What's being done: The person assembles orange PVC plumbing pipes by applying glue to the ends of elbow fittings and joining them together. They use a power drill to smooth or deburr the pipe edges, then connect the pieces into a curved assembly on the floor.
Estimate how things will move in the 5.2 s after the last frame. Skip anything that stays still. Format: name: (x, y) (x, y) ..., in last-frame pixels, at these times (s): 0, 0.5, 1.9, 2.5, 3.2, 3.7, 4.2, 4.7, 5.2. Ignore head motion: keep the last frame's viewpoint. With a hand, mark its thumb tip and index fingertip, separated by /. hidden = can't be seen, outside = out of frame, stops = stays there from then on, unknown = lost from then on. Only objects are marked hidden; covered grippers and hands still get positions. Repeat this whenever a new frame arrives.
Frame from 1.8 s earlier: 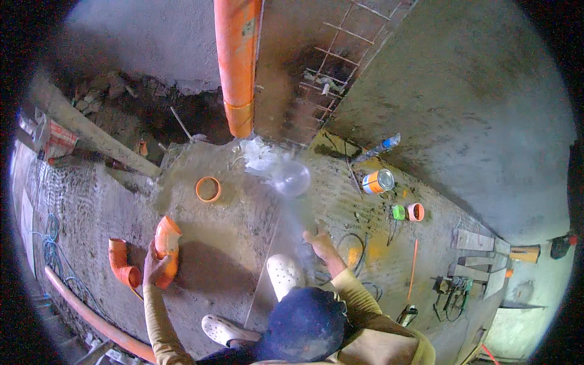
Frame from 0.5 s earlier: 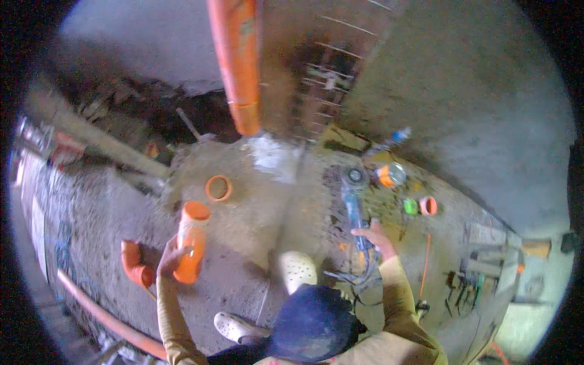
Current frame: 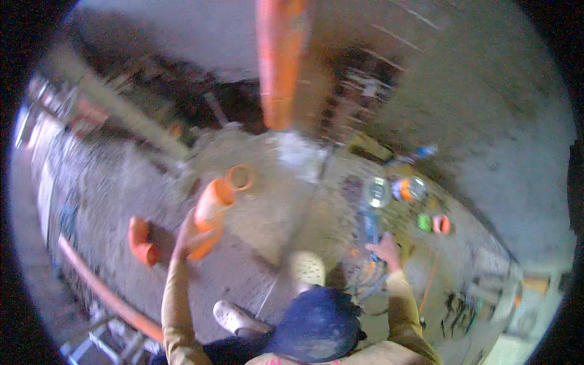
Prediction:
orange S-shaped PVC elbow assembly: (209, 217) (222, 201) (200, 224) (205, 197) stops
orange PVC ring offcut: (240, 177) (240, 177) (233, 179) (301, 150) stops
left hand: (216, 230)/(207, 207) (229, 222)/(210, 194) (211, 237)/(188, 223) (217, 210)/(196, 189) (156, 204)/(153, 200) (163, 315)/(170, 299) (163, 316)/(176, 293) (157, 339)/(173, 310) (131, 239)/(130, 243)
right hand: (367, 247)/(381, 239) (309, 214)/(311, 209) (234, 192)/(229, 163) (303, 171)/(316, 149) (271, 234)/(276, 214) (253, 243)/(256, 224) (259, 248)/(264, 227) stops

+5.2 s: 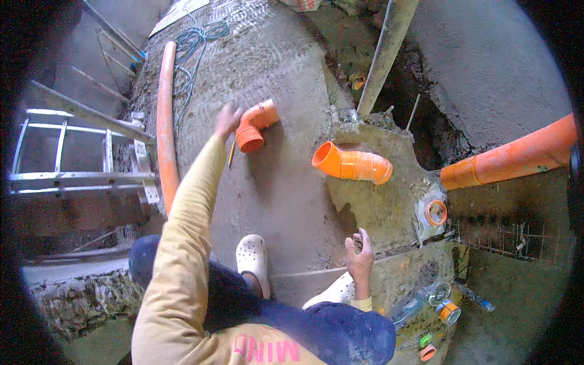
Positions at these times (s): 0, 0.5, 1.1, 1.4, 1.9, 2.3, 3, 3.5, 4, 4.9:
orange right-angle PVC elbow: (254, 123) (254, 123) (254, 123) (254, 123) (254, 123) (254, 123) (255, 126) (235, 99) (276, 105) (362, 200)
yellow pencil: (231, 154) (229, 153) (386, 267) (414, 343) (413, 351) stops
left hand: (248, 114)/(240, 114) (233, 157)/(232, 145) (331, 239)/(326, 240) (325, 211)/(323, 211) (312, 215)/(312, 213) (323, 214)/(326, 208) (259, 131)/(251, 120) (237, 110)/(234, 89) (276, 118)/(274, 86) (361, 206)/(359, 194)
right hand: (348, 239)/(361, 228) (329, 234)/(344, 224) (383, 269)/(379, 266) (427, 335)/(423, 338) (426, 351)/(422, 357) (428, 330)/(430, 331) (399, 303)/(401, 302) (391, 284)/(392, 283) (378, 257)/(381, 253) (373, 206)/(370, 206)

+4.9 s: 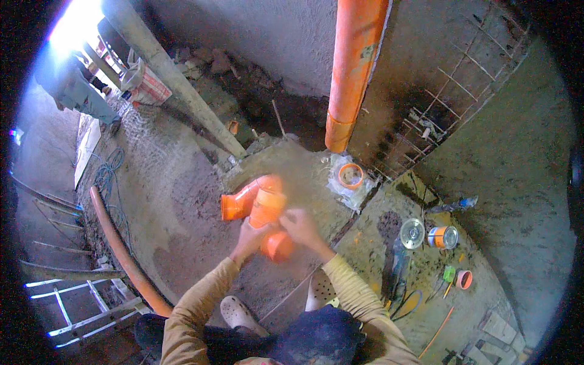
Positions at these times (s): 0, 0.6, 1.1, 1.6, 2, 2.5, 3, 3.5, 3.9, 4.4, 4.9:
orange S-shaped PVC elbow assembly: (245, 199) (245, 199) (250, 198) (255, 194) (238, 202) (236, 204) stops
orange right-angle PVC elbow: (268, 219) (274, 232) (290, 231) stops
left hand: (274, 224)/(271, 215) (285, 228)/(272, 225) (233, 210)/(216, 216) (260, 207)/(247, 183) (246, 204)/(235, 183) (147, 191)/(179, 194) outside/(196, 358) outside outside outside (186, 351)/(198, 333)
right hand: (279, 217)/(283, 218) (319, 228)/(324, 225) (335, 241)/(340, 235) (327, 242)/(333, 236) (330, 246)/(335, 240) (296, 286)/(300, 278) (279, 266)/(282, 258) (268, 255)/(272, 248) (271, 253)/(274, 247) (275, 253)/(278, 248) (276, 252)/(279, 247)

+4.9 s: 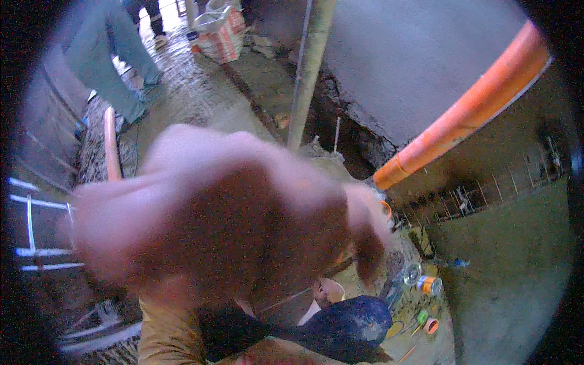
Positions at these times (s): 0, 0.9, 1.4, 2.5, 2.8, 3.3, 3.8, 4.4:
orange right-angle PVC elbow: (322, 238) (322, 238) (322, 238) (322, 238) (322, 238) (314, 236) (325, 217) (334, 213)
left hand: (346, 334)/(365, 312) (340, 352)/(375, 335) (339, 345)/(372, 328) (342, 350)/(366, 333) (328, 338)/(355, 316) (313, 242)/(305, 237) (327, 217)/(318, 214) (348, 272)/(344, 263)
right hand: (300, 252)/(303, 249) (314, 290)/(318, 288) (314, 289)/(317, 287) (313, 283)/(314, 282) (307, 286)/(309, 280) (305, 289)/(308, 278) (389, 289)/(410, 289) (378, 297)/(398, 297)

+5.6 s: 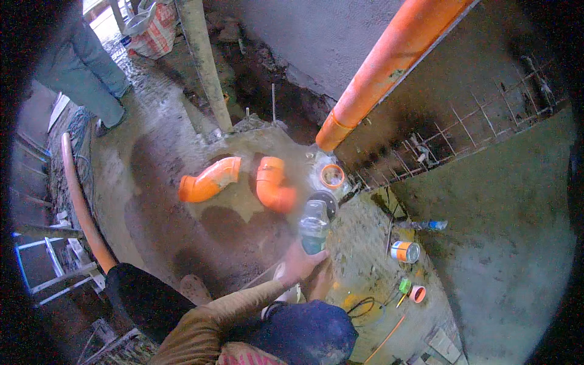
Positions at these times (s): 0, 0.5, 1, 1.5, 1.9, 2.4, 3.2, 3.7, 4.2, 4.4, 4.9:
teal angle grinder: (315, 227) (339, 236) (327, 238) (327, 236) (324, 242) (323, 228) (315, 220) (306, 218) (307, 210) stops
left hand: (327, 252)/(314, 240) (326, 251)/(336, 249) (332, 258)/(335, 241) (325, 256)/(327, 241) (319, 260)/(324, 245) (264, 196)/(258, 192) (272, 174)/(258, 172) (273, 177)/(265, 181) (275, 179)/(269, 178) stops
right hand: (312, 261)/(322, 250) (327, 271)/(326, 258) (316, 272)/(315, 259) (313, 269)/(315, 257) (310, 276)/(312, 264) (303, 259)/(311, 251) (304, 251)/(314, 243) (296, 249)/(312, 239) (300, 242)/(318, 233) (300, 242)/(323, 228) (299, 240)/(317, 231)

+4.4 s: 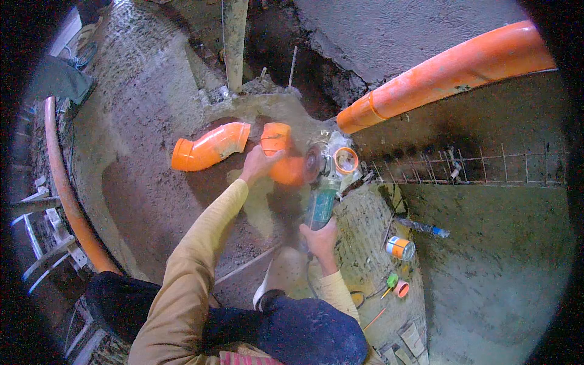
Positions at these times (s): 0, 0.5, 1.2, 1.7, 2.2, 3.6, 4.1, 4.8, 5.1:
orange right-angle PVC elbow: (279, 156) (280, 156) (279, 155) (280, 155) (280, 155) (280, 172) stops
teal angle grinder: (322, 196) (321, 194) (319, 195) (318, 193) (318, 192) (330, 202) (332, 214) (319, 214) (317, 211)
left hand: (283, 152)/(277, 149) (283, 152)/(275, 147) (283, 152)/(274, 148) (286, 153)/(275, 146) (287, 152)/(276, 145) (265, 176)/(283, 159) (257, 189)/(276, 166) (259, 170)/(274, 156) (258, 169)/(272, 155)
right hand: (302, 226)/(326, 213) (301, 224)/(320, 216) (299, 225)/(320, 215) (299, 221)/(317, 212) (299, 220)/(316, 210) (305, 233)/(323, 227) (308, 240)/(319, 235) (296, 244)/(311, 241) (294, 243)/(309, 237)

